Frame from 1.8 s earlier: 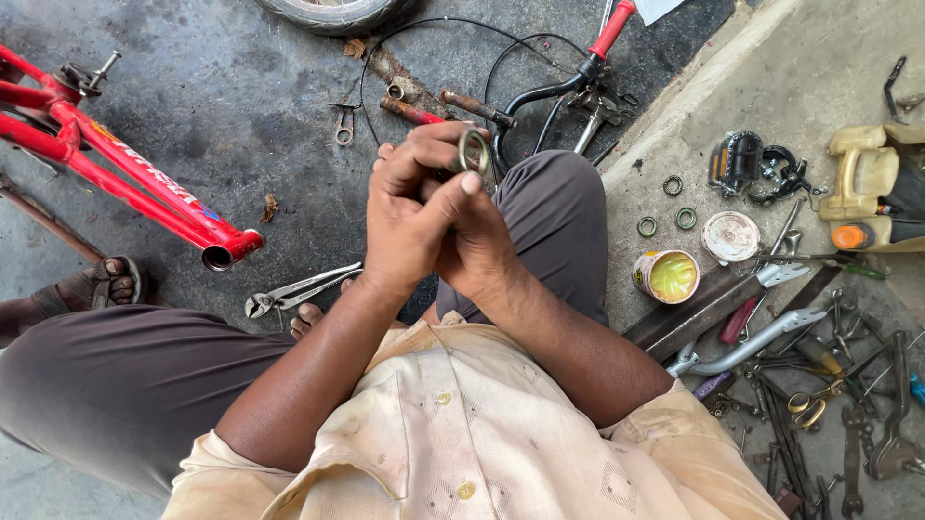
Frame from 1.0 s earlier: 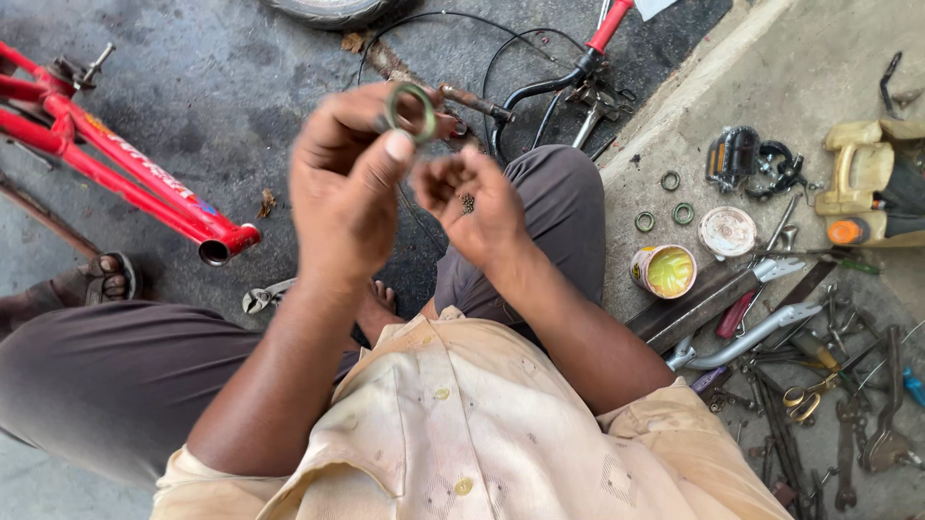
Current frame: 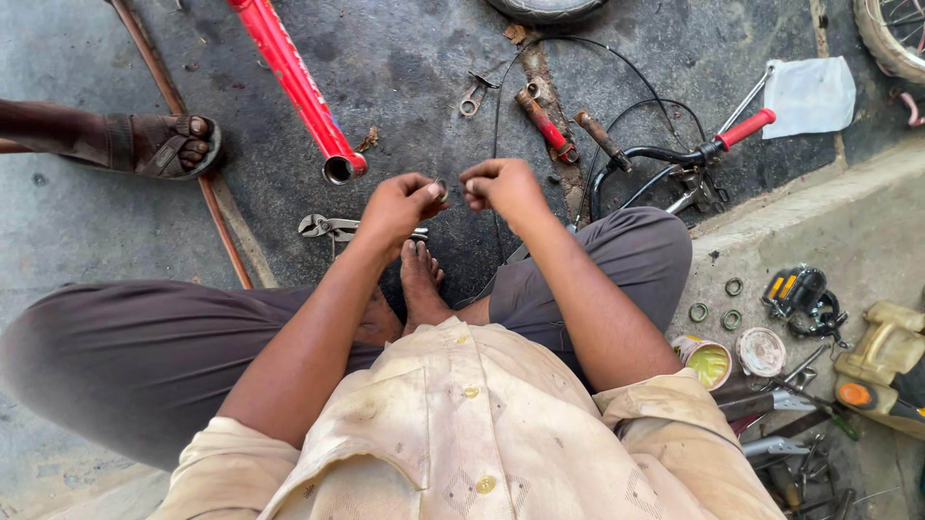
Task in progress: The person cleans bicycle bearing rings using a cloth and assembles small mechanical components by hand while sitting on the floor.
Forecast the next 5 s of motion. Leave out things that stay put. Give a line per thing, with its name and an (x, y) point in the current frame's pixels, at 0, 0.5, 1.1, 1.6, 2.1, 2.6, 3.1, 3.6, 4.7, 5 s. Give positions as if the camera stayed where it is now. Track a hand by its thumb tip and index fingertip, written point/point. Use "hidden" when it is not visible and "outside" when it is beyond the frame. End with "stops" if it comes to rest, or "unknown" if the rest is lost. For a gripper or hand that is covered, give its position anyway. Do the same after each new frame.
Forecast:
metal bearing ring: (441, 189) (452, 180) (456, 184) (458, 188) (461, 184) (465, 188) (465, 190) (467, 193) (469, 199) (467, 202)
left hand: (436, 186)/(443, 191) (447, 175)/(451, 184) (450, 175)/(455, 187) (452, 174)/(460, 187) (448, 171)/(460, 182) (456, 172)/(462, 185) (456, 173)/(462, 188) (458, 174)/(466, 187) (465, 175)/(468, 196) (466, 178)/(468, 199)
right hand: (471, 184)/(461, 180) (470, 180)/(461, 167) (473, 182)/(461, 172) (474, 182)/(466, 176) (477, 180)/(470, 174) (478, 184)/(472, 176) (480, 184)/(472, 176) (482, 185)/(474, 180) (486, 195)/(477, 184) (484, 199)/(473, 189)

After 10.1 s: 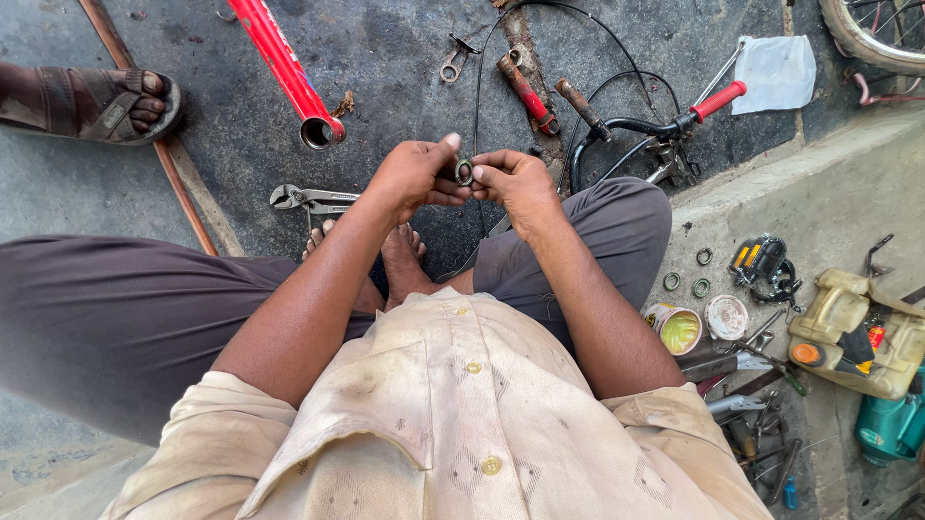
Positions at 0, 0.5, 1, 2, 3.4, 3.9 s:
left hand: (453, 138)/(459, 169) (457, 153)/(465, 168) (460, 156)/(464, 171) (453, 145)/(458, 160) stops
right hand: (479, 168)/(475, 163) (481, 169)/(475, 162) (481, 171)/(476, 165) (500, 185)/(494, 177) (474, 172)/(470, 163) (480, 171)/(474, 159)

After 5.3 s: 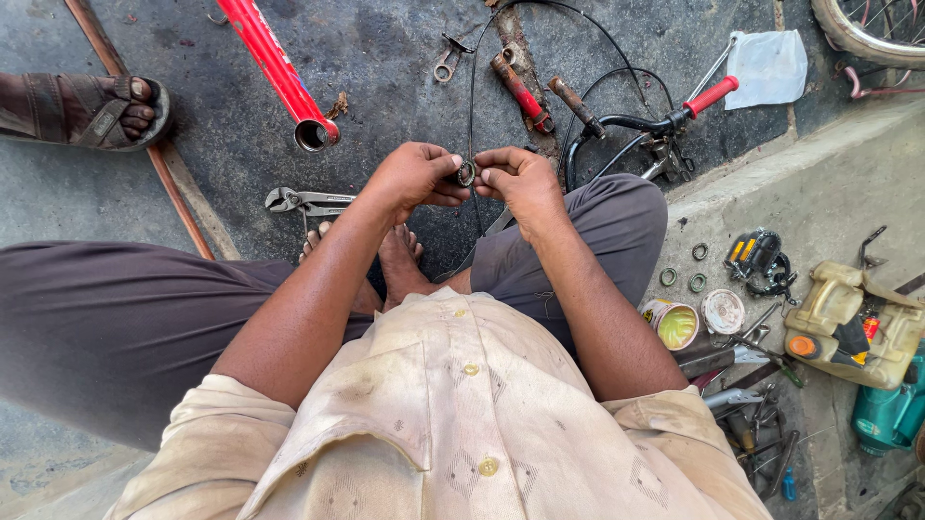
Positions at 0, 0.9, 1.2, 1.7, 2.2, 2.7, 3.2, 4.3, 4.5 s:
right hand: (485, 171)/(479, 160) (479, 177)/(473, 163) (479, 173)/(475, 165) (482, 169)/(478, 157) (478, 170)/(477, 161) (500, 182)/(494, 171) (490, 168)/(483, 156) (481, 171)/(476, 161) (481, 172)/(477, 160)

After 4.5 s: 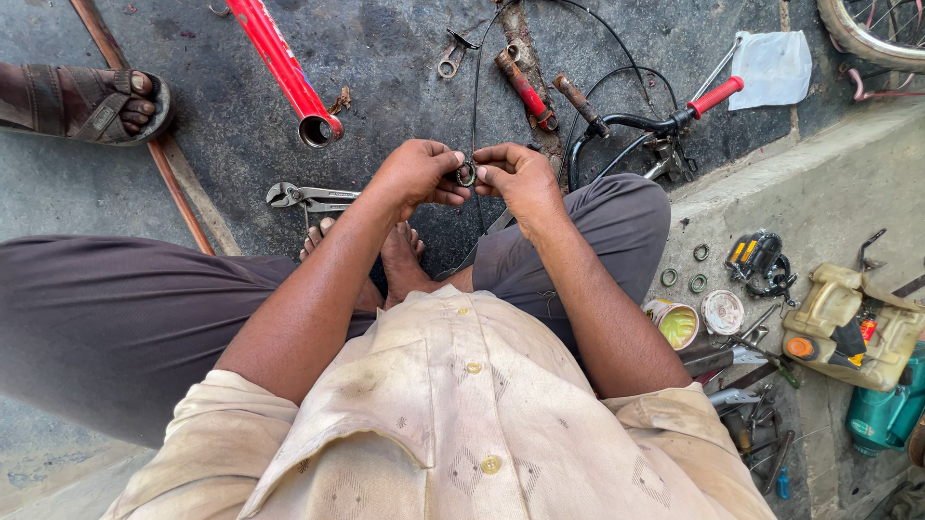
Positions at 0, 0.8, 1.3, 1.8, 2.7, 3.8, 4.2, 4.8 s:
metal bearing ring: (465, 173) (465, 165) (472, 164) (471, 170) (471, 176) (575, 250) (652, 260) (637, 258)
left hand: (458, 153)/(464, 168) (454, 144)/(460, 160) (458, 149)/(466, 165) (461, 150)/(469, 163) (463, 153)/(471, 168) (540, 211)/(544, 231) (522, 206)/(522, 219) (530, 203)/(529, 213)
right hand: (482, 170)/(477, 158) (479, 171)/(476, 147) (462, 179)/(470, 146) (481, 156)/(470, 158) (476, 161)/(472, 164) (570, 264)/(597, 240) (643, 264)/(665, 257) (702, 333)/(715, 326)

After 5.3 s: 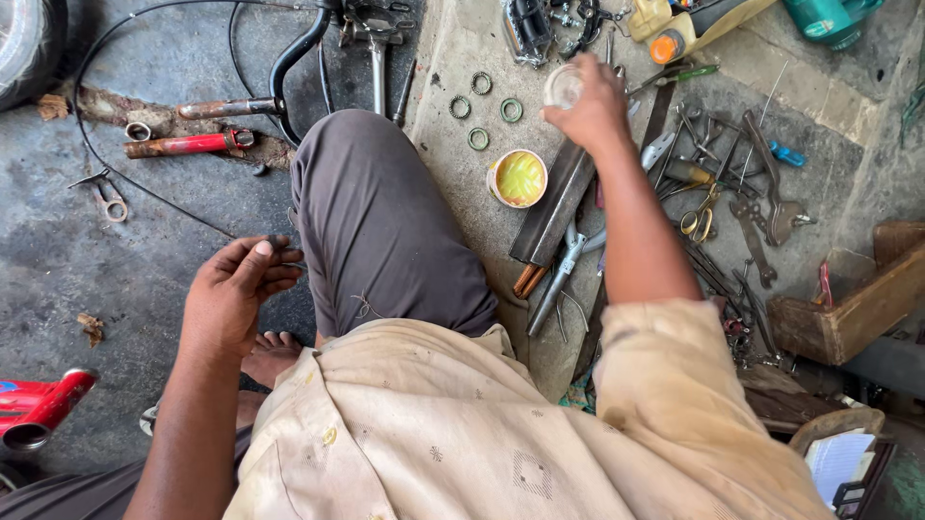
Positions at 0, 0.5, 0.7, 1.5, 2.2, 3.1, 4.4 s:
small grease tub: (517, 179) (506, 179) (505, 177) (647, 159) (710, 91) (689, 115) (689, 115)
round white lid: (564, 88) (506, 172) (506, 171) (662, 159) (729, 83) (704, 112) (704, 112)
black bicycle pedals with orange reflectors: (528, 29) (528, 29) (528, 29) (528, 29) (528, 29) (232, 309) (227, 309)
left hand: (265, 246)/(282, 243) (265, 242)/(282, 241) (259, 243)/(276, 241) (256, 245)/(268, 245) (192, 306)/(209, 305) (267, 332)/(193, 236) (266, 314)/(212, 285)
right hand: (541, 120)/(570, 67) (491, 204)/(512, 139) (471, 203)/(505, 134) (614, 175)/(685, 125) (688, 96)/(757, 50) (260, 331)/(215, 277) (250, 304)/(261, 302)

